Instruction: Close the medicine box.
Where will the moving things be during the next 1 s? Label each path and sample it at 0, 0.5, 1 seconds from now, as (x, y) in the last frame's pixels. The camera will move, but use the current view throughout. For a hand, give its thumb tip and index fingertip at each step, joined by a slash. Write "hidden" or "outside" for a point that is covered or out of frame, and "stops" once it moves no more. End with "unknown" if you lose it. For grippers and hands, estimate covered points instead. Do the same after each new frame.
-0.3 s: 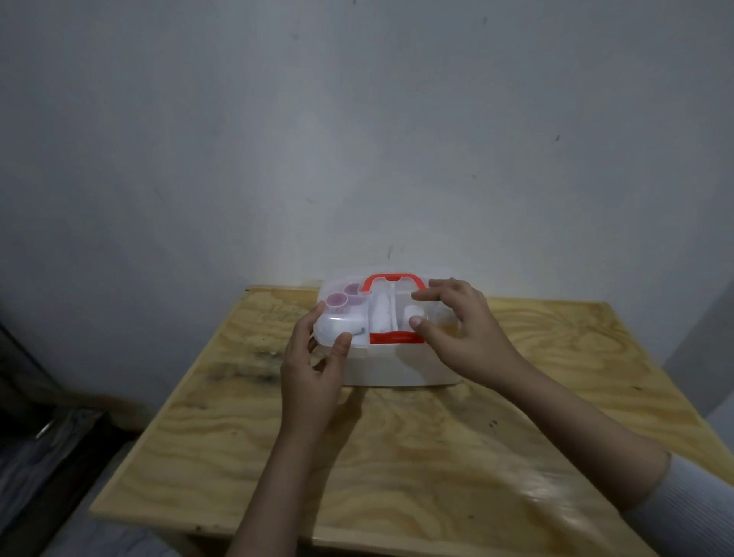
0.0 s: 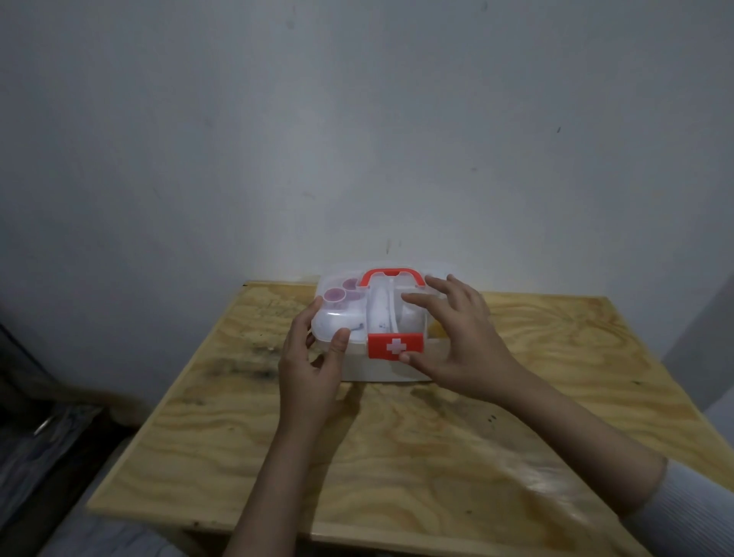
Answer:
translucent white medicine box with red handle and latch: (389, 323) (388, 319) (406, 281)
left hand: (347, 328)/(326, 299) (348, 324)/(326, 294) (372, 276)/(355, 252)
right hand: (396, 353)/(404, 295) (403, 344)/(409, 295) (418, 301)/(424, 259)

